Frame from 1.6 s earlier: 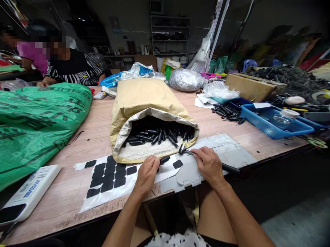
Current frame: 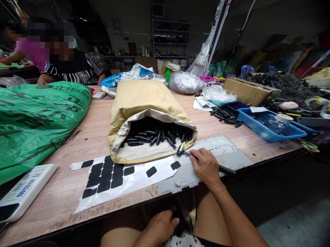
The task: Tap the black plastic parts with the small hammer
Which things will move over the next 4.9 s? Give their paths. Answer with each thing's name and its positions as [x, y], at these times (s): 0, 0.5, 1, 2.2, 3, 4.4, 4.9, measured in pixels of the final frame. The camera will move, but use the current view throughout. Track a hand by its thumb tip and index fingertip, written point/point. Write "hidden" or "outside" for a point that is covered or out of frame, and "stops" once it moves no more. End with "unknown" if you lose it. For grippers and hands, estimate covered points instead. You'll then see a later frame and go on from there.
small hammer with black handle: [200, 158] [200, 158] [201, 158] [185, 171] [199, 159] stops
black plastic part: [135, 144] [134, 142] [136, 144] [160, 166] [159, 163] hidden hidden
right hand: [193, 156]/[190, 152] [193, 156]/[190, 152] [193, 156]/[190, 152] [180, 168]/[171, 161] [191, 156]/[187, 152] stops

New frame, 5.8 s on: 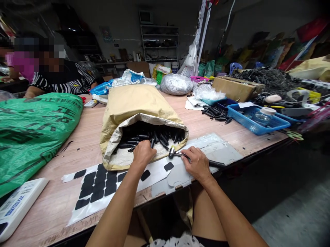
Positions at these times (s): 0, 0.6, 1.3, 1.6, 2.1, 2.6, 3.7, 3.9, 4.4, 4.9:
small hammer with black handle: [192, 158] [192, 158] [177, 172] [179, 170] [191, 160] stops
black plastic part: [152, 144] [152, 168] [152, 169] [153, 168] [151, 166] [150, 165] hidden hidden hidden hidden
black plastic part: hidden [146, 145] [146, 145] [146, 145] [146, 145] [146, 145] [146, 145] [146, 145] [147, 146] [153, 167]
left hand: [152, 150]/[151, 148] [155, 170]/[154, 166] [155, 172]/[154, 169] [154, 171]/[154, 168] [153, 168]/[154, 166] [150, 166]/[153, 164] [176, 226]/[177, 212] [180, 201]/[182, 199] [150, 147]/[149, 144] [154, 169]/[153, 165]
right hand: [184, 156]/[181, 153] [184, 155]/[181, 153] [171, 171]/[161, 163] [174, 169]/[163, 161] [182, 156]/[178, 152] [185, 156]/[181, 153] stops

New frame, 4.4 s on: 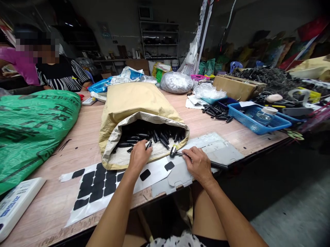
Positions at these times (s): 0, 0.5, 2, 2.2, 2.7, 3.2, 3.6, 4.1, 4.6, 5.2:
small hammer with black handle: [193, 158] [194, 158] [188, 166] [192, 159] stops
black plastic part: [147, 145] [154, 166] [151, 168] stops
left hand: [150, 147]/[149, 143] [154, 168]/[154, 165] [154, 170]/[154, 166] [153, 171]/[152, 166] [152, 170]/[153, 166] [153, 171]/[154, 168] [154, 171]/[154, 168] [154, 169]/[155, 167] [152, 169]/[155, 168] [155, 170]/[155, 167]
right hand: [185, 155]/[183, 152] [185, 156]/[183, 152] [180, 161]/[174, 154] [184, 156]/[180, 152] [184, 156]/[181, 153] [183, 157]/[181, 153] [183, 157]/[181, 151] [158, 170]/[157, 166] [157, 171]/[159, 169] [181, 158]/[181, 154]

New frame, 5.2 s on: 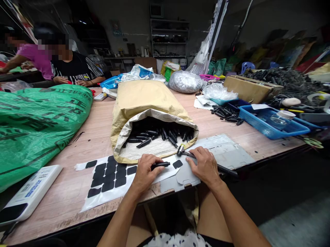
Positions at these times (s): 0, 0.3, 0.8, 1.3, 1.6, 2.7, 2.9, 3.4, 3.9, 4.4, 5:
small hammer with black handle: [202, 160] [202, 160] [196, 164] [200, 160] [205, 159] [206, 158] [206, 159] [205, 159] [189, 170] [190, 169] [202, 160]
black plastic part: [144, 143] [144, 143] [144, 143] [144, 143] [144, 143] [144, 141] [146, 144] [161, 163] stops
left hand: [164, 167]/[164, 164] [164, 167]/[163, 164] [160, 167]/[162, 165] [160, 168]/[163, 165] [162, 171]/[166, 168] [146, 142]/[143, 142] [149, 146]/[146, 146] [162, 166]/[162, 162] [163, 166]/[163, 163] [162, 166]/[163, 163] [161, 164]/[161, 161]
right hand: [189, 157]/[190, 153] [191, 155]/[190, 154] [184, 160]/[177, 151] [190, 154]/[184, 148] [194, 153]/[191, 149] [194, 153]/[191, 148] [194, 153]/[191, 148] [195, 153]/[191, 148] [179, 164]/[171, 156] [181, 164]/[172, 156] [193, 155]/[188, 150]

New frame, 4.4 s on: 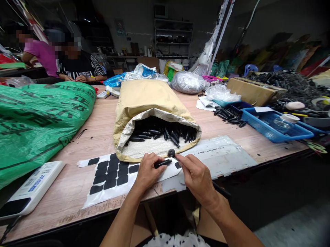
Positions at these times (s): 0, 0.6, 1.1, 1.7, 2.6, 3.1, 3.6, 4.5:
small hammer with black handle: [193, 169] [205, 161] stops
left hand: [165, 165]/[165, 162] [163, 163]/[164, 160] [160, 158]/[164, 159] [163, 160]/[165, 162] [165, 162]/[165, 168] [165, 162]/[165, 168] [165, 163]/[166, 167] [167, 167]/[167, 163]
right hand: [184, 164]/[175, 155] [195, 155]/[191, 151] [195, 155]/[191, 151] [196, 156]/[191, 151] [168, 167]/[172, 167] [168, 168]/[171, 165] [183, 166]/[182, 160] [173, 169]/[172, 164]

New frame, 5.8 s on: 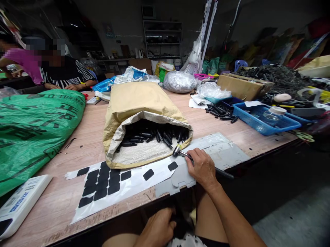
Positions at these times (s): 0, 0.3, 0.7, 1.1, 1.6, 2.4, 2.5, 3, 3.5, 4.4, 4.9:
small hammer with black handle: [197, 162] [198, 162] [198, 161] [198, 161] [197, 161] [182, 174] [182, 177] [191, 169] [200, 160] stops
black plastic part: [129, 144] [129, 144] [129, 144] [127, 144] [159, 165] [156, 166] [155, 166] [158, 165] [157, 166] hidden hidden
left hand: [174, 227]/[178, 214] [177, 227]/[179, 210] [156, 159]/[155, 161] [133, 147]/[131, 147] [160, 167]/[159, 164] [159, 168]/[160, 166] [158, 167]/[160, 167] [159, 167]/[159, 165] [156, 170]/[157, 165] [177, 220]/[175, 209] [175, 153]/[171, 161]
right hand: [188, 157]/[188, 156] [188, 157]/[188, 156] [188, 157]/[188, 156] [188, 157]/[188, 156] [188, 157]/[187, 155] [174, 169]/[165, 161] [175, 170]/[165, 163] [182, 163]/[174, 154] [190, 154]/[187, 151] stops

